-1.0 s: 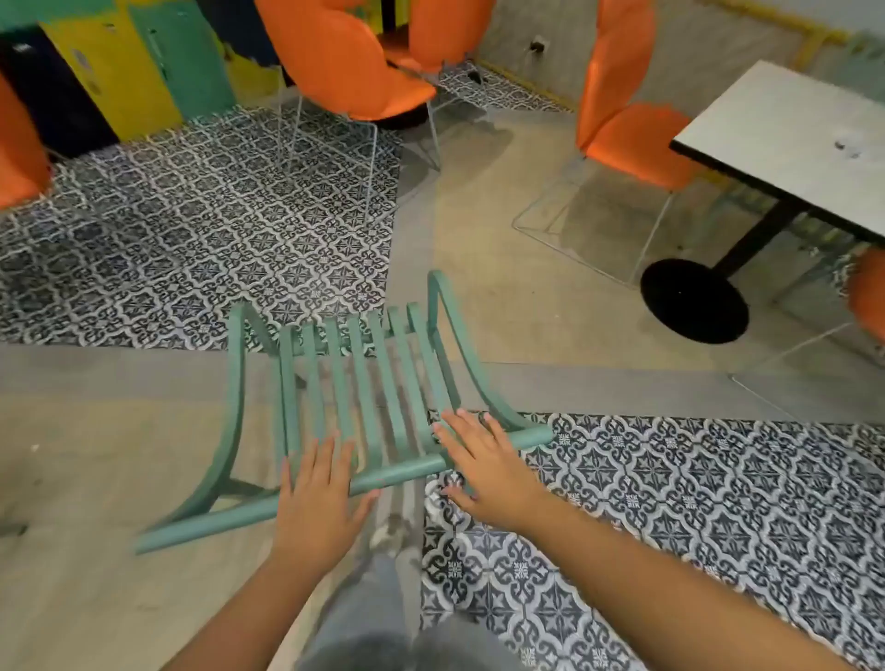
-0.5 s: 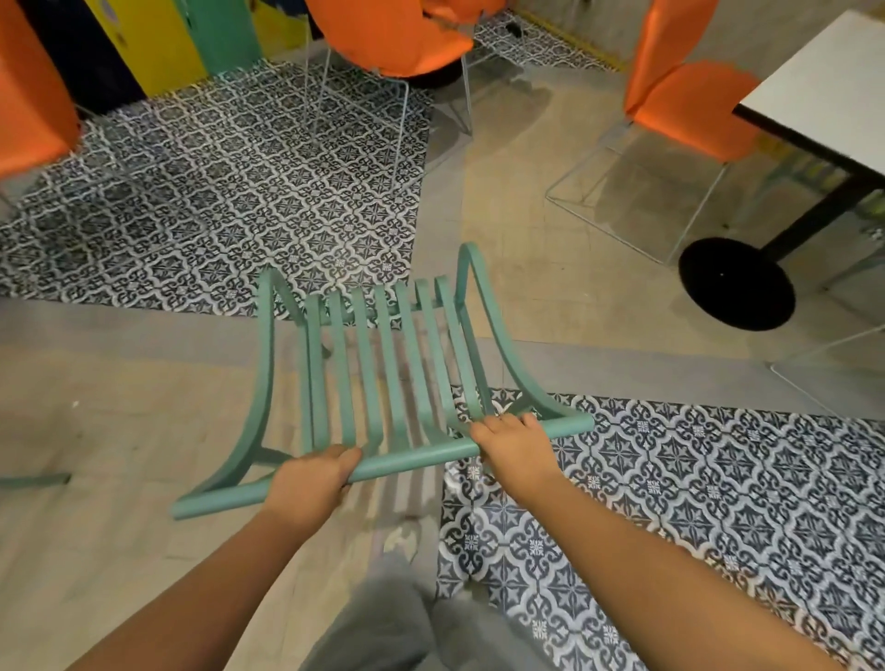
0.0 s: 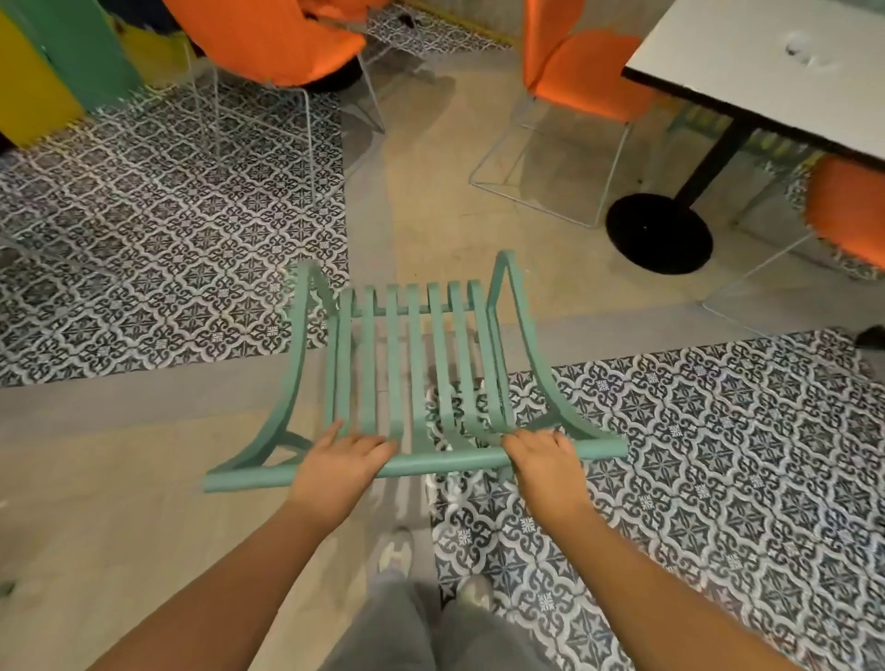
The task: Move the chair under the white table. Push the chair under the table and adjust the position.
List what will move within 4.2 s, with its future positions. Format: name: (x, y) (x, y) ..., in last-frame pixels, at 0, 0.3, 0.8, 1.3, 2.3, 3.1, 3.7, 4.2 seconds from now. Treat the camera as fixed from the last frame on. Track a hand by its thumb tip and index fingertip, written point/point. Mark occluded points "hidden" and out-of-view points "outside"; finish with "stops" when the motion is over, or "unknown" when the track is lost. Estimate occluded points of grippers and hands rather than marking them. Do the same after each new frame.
light green slatted chair: (415, 374) (511, 371) (566, 377) (609, 310) (729, 165) (772, 134) stops
left hand: (343, 487)/(378, 457) (422, 436)/(440, 402) (450, 424)/(469, 400) (493, 346)/(523, 325) (634, 191)/(656, 178) (698, 148)/(721, 138) (699, 146)/(714, 137) (720, 150)/(716, 141)
right hand: (528, 484)/(505, 453) (580, 508)/(575, 478) (627, 590)/(637, 500) (676, 461)/(679, 400) (786, 247)/(772, 239) (836, 203)/(826, 196) (840, 198)/(822, 192) (837, 193)/(819, 189)

